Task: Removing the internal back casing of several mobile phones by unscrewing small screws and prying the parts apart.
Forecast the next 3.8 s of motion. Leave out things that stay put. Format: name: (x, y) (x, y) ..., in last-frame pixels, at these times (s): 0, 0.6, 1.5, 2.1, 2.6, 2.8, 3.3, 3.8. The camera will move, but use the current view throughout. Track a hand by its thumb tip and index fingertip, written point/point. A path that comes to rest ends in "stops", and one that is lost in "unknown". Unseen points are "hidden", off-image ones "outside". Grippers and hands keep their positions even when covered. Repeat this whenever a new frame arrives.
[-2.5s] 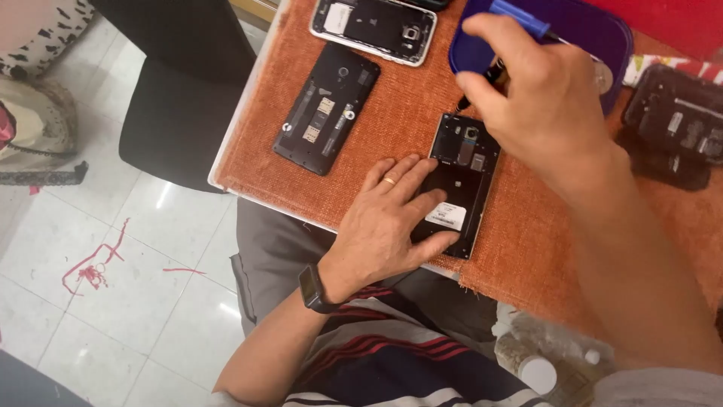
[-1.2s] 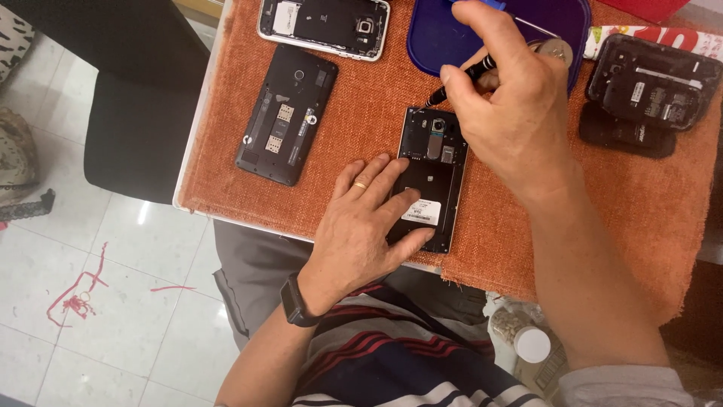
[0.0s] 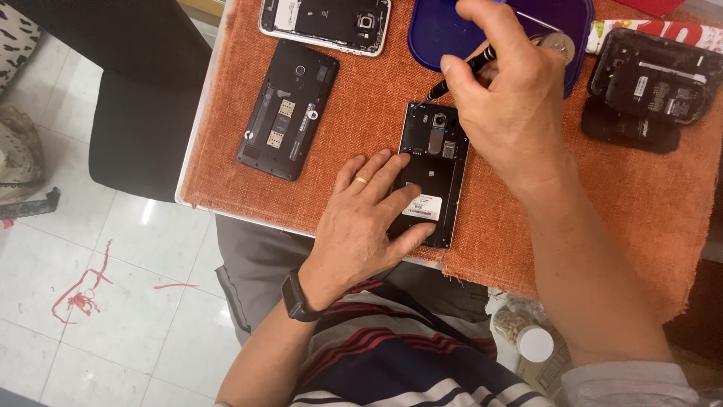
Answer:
white-framed phone with back removed: (325, 20) (325, 20) (325, 20) (331, 11) (276, 47) (314, 151) (358, 168) (353, 163)
small black precision screwdriver: (474, 64) (442, 70) (446, 80) hidden hidden hidden (459, 80) (458, 80)
left hand: (434, 225)/(417, 191) (433, 226)/(418, 192) (319, 31)/(276, 29) (329, 4)/outside outside (355, 96)/(341, 101) (362, 110)/(375, 88) (371, 226)/(335, 196)
right hand: (452, 57)/(456, 15) (428, 49)/(419, 27) (424, 67)/(420, 22) (441, 65)/(453, 2) (435, 68)/(443, 24) (437, 68)/(437, 36) (444, 70)/(441, 28) (457, 74)/(433, 33)

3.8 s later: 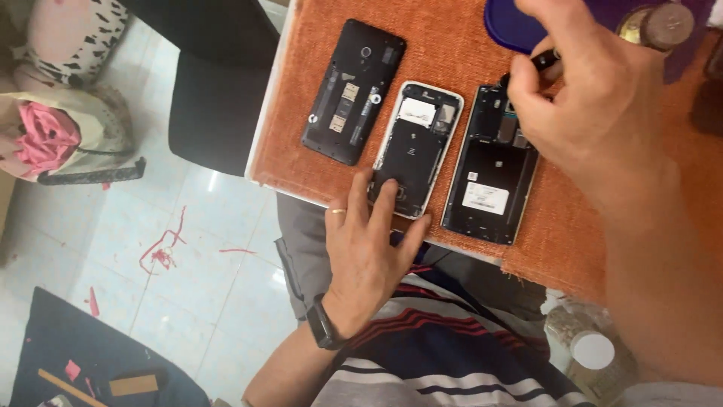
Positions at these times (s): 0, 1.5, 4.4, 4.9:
white-framed phone with back removed: (413, 149) (416, 145) (418, 123) (422, 122)
black phone with exposed SIM slots: (354, 92) (351, 96) (342, 53) (342, 53)
small black precision screwdriver: (542, 61) (511, 71) (499, 66) (522, 53)
left hand: (427, 214)/(393, 182) (353, 156)/(337, 131) (410, 191)/(384, 158) (346, 145)/(354, 148)
right hand: (541, 53)/(519, 7) (543, 42)/(557, 65) (577, 50)/(554, 72) unknown

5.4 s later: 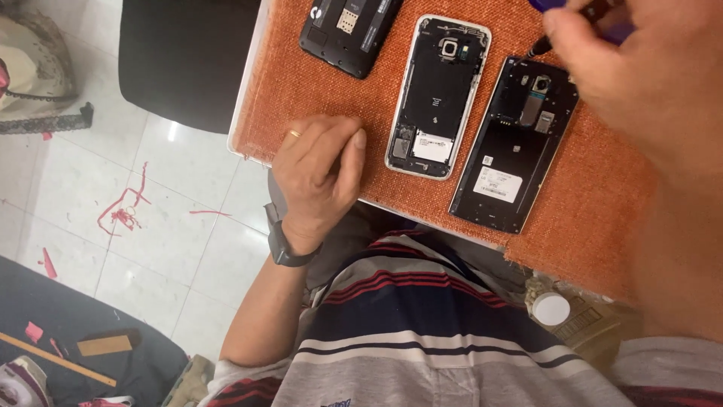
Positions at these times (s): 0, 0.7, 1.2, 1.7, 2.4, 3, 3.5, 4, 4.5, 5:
small black precision screwdriver: (587, 14) (596, 9) (574, 21) (583, 15) (583, 16) (583, 20) (587, 23) (579, 33) (597, 20) (588, 28)
left hand: (357, 128)/(361, 130) (362, 129)/(364, 135) (367, 128)/(369, 129) (373, 142)/(408, 132) (451, 273)/(447, 257) outside/(548, 332) (473, 143)/(434, 84) (458, 143)/(437, 87) (441, 169)/(435, 89) (457, 139)/(448, 67)
right hand: (557, 10)/(578, 17) outside/(585, 23) (567, 12)/(567, 31) (575, 9)/(574, 20) (594, 11)/(600, 22) (581, 25)/outside (562, 25)/outside (578, 29)/outside (564, 12)/outside (559, 25)/outside

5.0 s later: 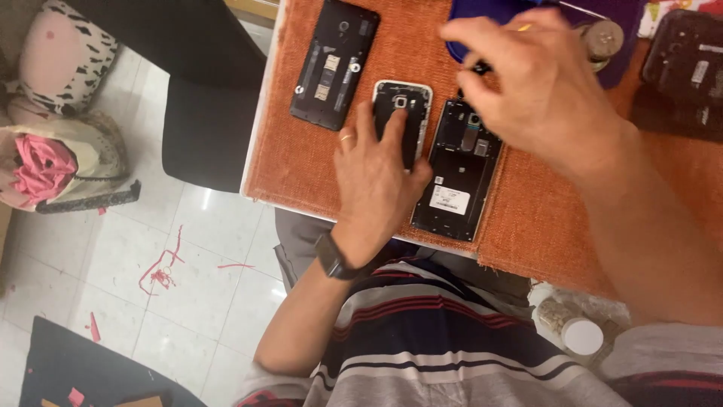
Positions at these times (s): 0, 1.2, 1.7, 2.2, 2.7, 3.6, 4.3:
white-framed phone with back removed: (398, 133) (383, 151) (398, 162) (400, 161) (395, 155) stops
left hand: (418, 163)/(399, 110) (415, 242)/(414, 209) (423, 209)/(382, 167) (427, 208)/(402, 151) (424, 193)/(395, 156) (412, 189)/(399, 169) (408, 186)/(395, 167)
right hand: (462, 70)/(442, 35) (456, 65)/(435, 32) (460, 61)/(438, 28) (468, 61)/(433, 31) (462, 65)/(435, 27) (467, 80)/(427, 45) (454, 81)/(423, 57)

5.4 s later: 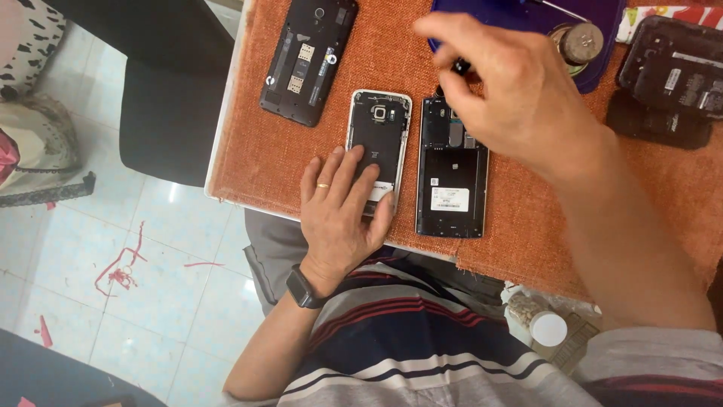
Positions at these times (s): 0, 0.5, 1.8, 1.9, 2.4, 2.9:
small black precision screwdriver: (461, 67) (462, 71) (462, 68) (447, 84) (457, 73) (467, 69)
right hand: (449, 69)/(421, 26) (444, 66)/(423, 30) (447, 72)/(420, 27) (451, 79)/(408, 39) (445, 72)/(415, 30) (444, 63)/(434, 36)

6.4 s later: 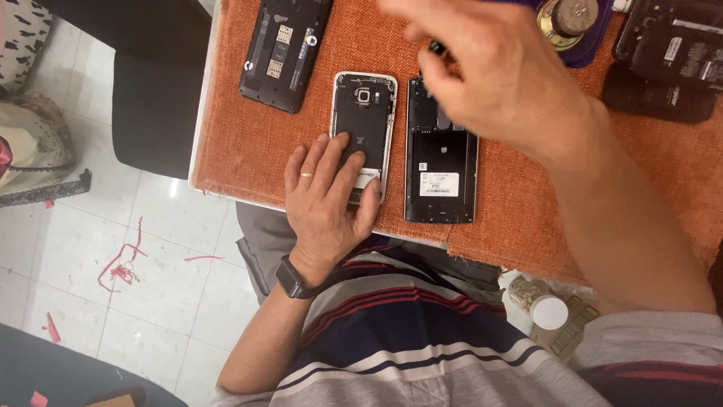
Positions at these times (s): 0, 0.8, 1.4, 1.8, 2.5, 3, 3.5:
right hand: (435, 45)/(379, 4) (415, 43)/(399, 7) (414, 53)/(387, 5) (433, 49)/outside (416, 49)/outside (421, 44)/outside (424, 47)/(390, 4)

